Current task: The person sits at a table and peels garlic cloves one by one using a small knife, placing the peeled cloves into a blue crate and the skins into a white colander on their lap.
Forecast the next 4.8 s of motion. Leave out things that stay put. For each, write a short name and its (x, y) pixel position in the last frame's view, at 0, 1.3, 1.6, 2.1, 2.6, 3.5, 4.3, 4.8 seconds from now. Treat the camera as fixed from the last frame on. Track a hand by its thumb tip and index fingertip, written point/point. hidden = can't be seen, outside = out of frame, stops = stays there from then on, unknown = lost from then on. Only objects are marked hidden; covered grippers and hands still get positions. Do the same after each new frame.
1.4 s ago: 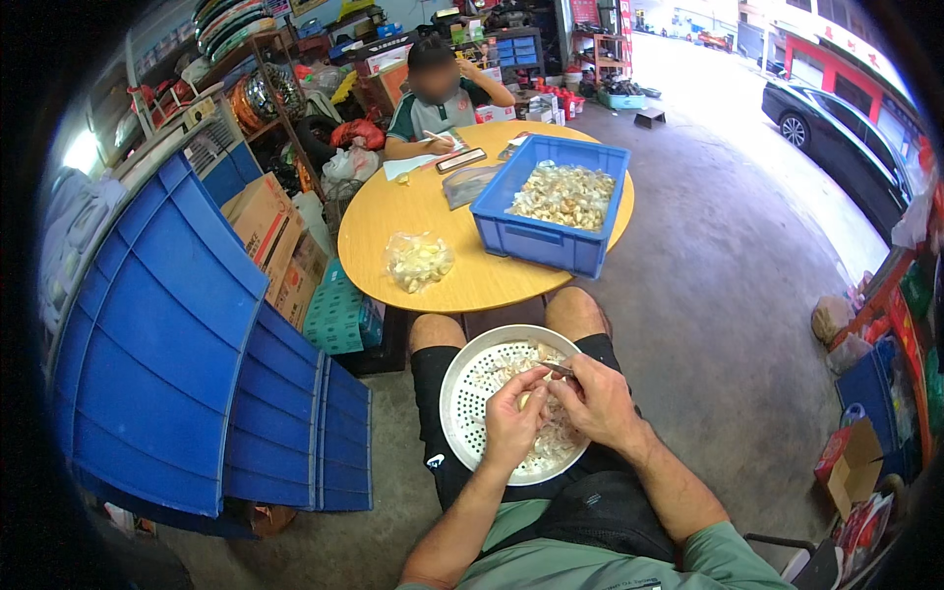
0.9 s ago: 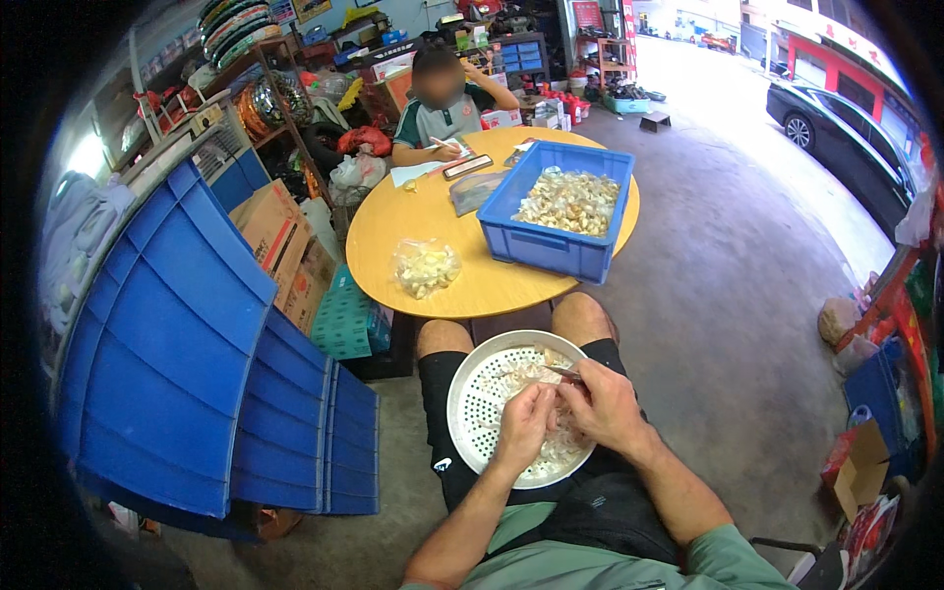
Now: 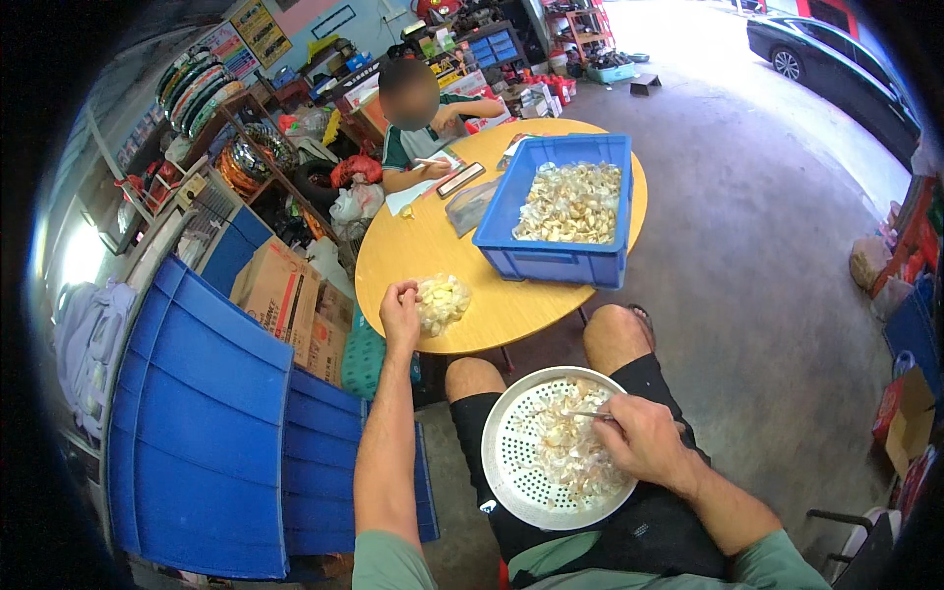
garlic clove: hidden hidden hidden hidden hidden hidden (557, 240) (545, 222)
left hand: (408, 292)/(414, 287) (432, 315)/(431, 305) (411, 306)/(415, 302) (423, 269)/(422, 267) (409, 284)/(408, 281) (485, 223)/(496, 219) (553, 240)/(557, 233) (550, 227)/(553, 221)

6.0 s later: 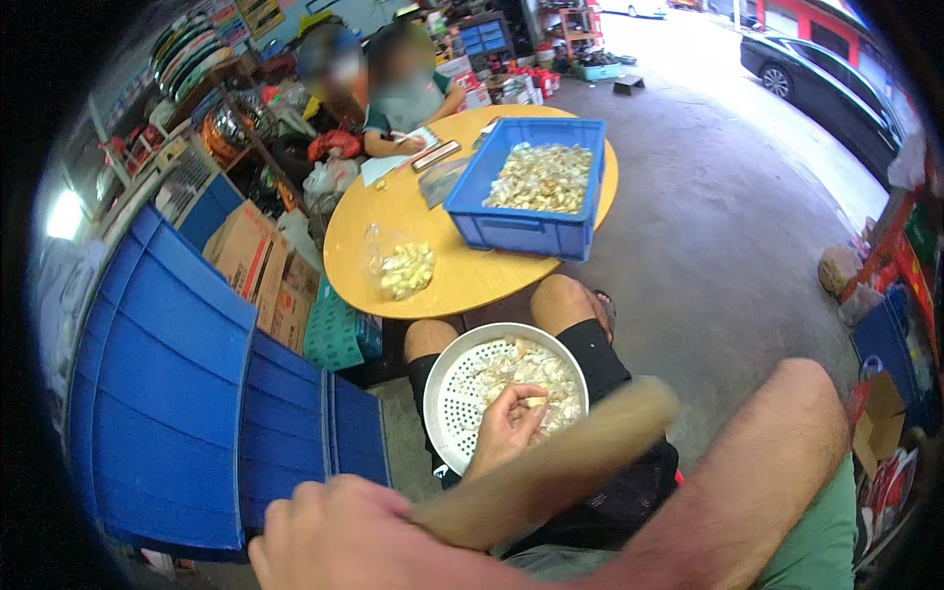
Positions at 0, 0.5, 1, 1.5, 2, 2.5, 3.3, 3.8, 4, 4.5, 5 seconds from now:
small knife with wooden handle: (538, 472) (590, 456) (525, 369) (527, 371) (527, 373) (527, 374) (522, 381) (525, 380) (524, 388) (525, 375) (525, 383)
garlic clove: (535, 401) (530, 403) (509, 381) (515, 378) (513, 379) (511, 381) (507, 386) (508, 386) (494, 380) (498, 381) (504, 390)
left hand: (545, 409)/(543, 395) (524, 398)/(536, 399) (492, 376)/(514, 374) (505, 381)/(511, 374) (510, 382)/(517, 375) (510, 383)/(515, 379) (508, 389)/(513, 380) (509, 392)/(516, 382) (485, 380)/(498, 370) (482, 377)/(496, 371) (500, 386)/(511, 379)
right hand: outside/(374, 575) (426, 567)/(434, 556) (523, 387)/(541, 372) (523, 385)/(538, 368) (522, 383)/(536, 374) (520, 383)/(538, 375) (519, 389)/(536, 380) (519, 392)/(536, 381) (519, 400)/(535, 388) (525, 389)/(540, 379) (516, 394)/(538, 383)

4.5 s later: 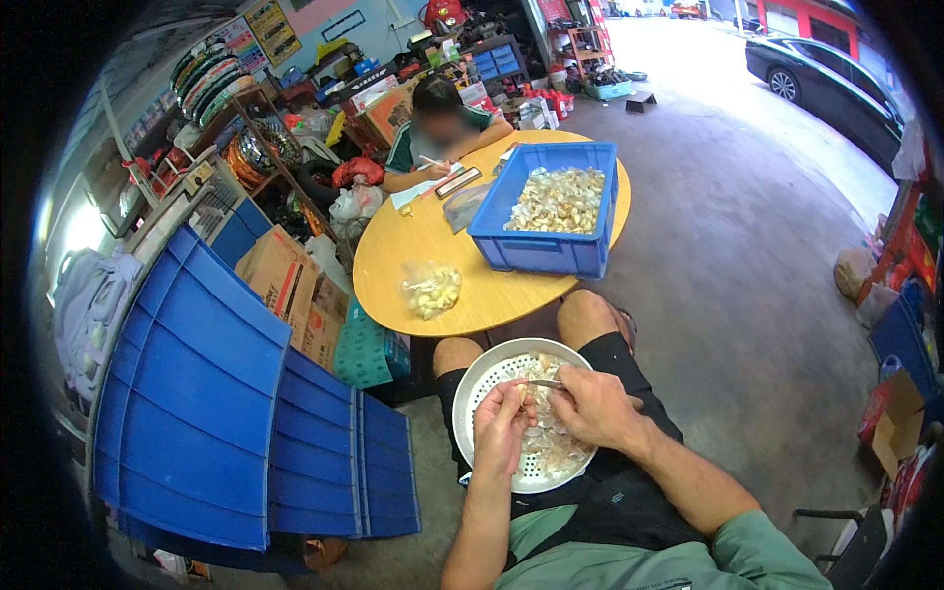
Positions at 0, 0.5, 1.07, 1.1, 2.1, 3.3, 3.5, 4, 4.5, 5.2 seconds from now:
left hand: (512, 388)/(525, 382) (529, 395)/(539, 389) (528, 396)/(538, 393) (529, 396)/(538, 393) (514, 390)/(522, 386) (508, 385)/(526, 380) (519, 388)/(533, 392) (530, 392)/(542, 394) (527, 391)/(537, 400) (523, 389)/(531, 402)

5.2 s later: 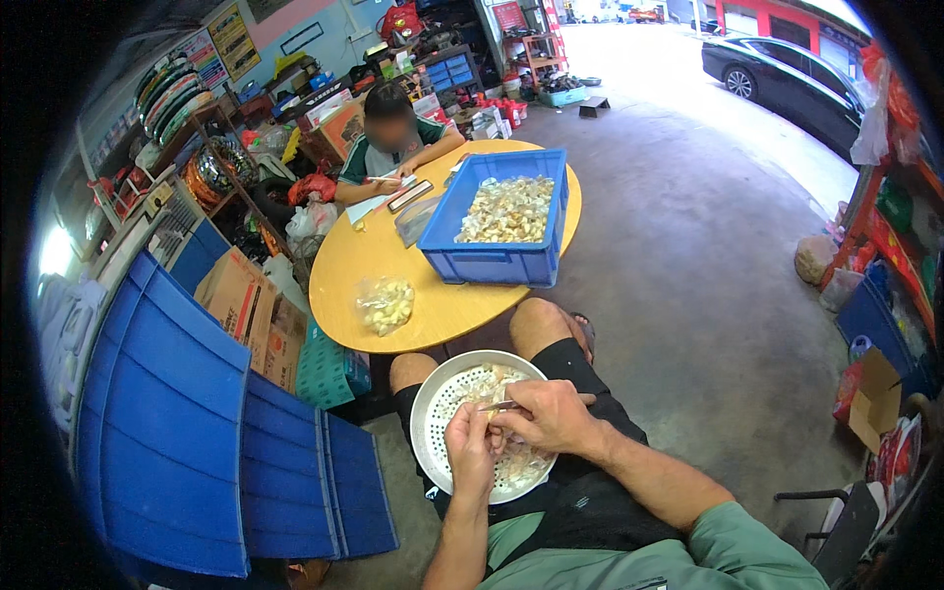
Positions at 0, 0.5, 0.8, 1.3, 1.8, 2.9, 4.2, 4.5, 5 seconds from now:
garlic clove: (490, 414) (489, 409) (479, 403) (482, 406) (495, 403) (476, 400) (490, 404) stops
left hand: (480, 401)/(489, 414) (479, 403)/(490, 407) (468, 400)/(482, 398) (469, 401)/(481, 397) (483, 404)/(495, 395) (465, 404)/(479, 387) (480, 406)/(491, 391) stops

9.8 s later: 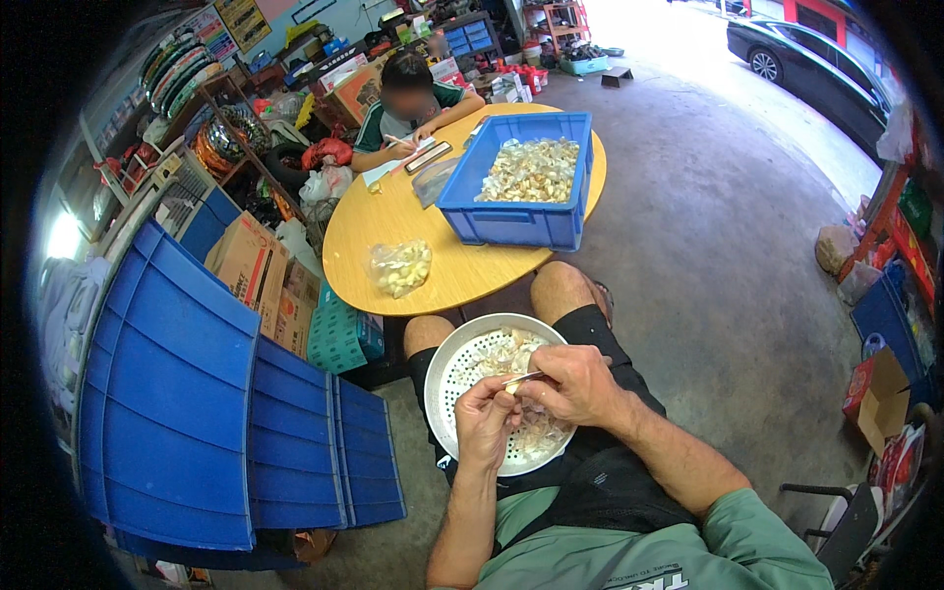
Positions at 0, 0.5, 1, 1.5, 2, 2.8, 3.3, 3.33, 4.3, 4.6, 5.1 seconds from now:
left hand: (505, 392)/(515, 378) (498, 385)/(513, 371) (503, 382)/(510, 365) (503, 383)/(513, 366) (497, 379)/(501, 359) (500, 382)/(503, 367) (501, 382)/(497, 378) (501, 382)/(497, 378) (502, 383)/(500, 381) (497, 382)/(498, 377) (494, 378)/(494, 373)

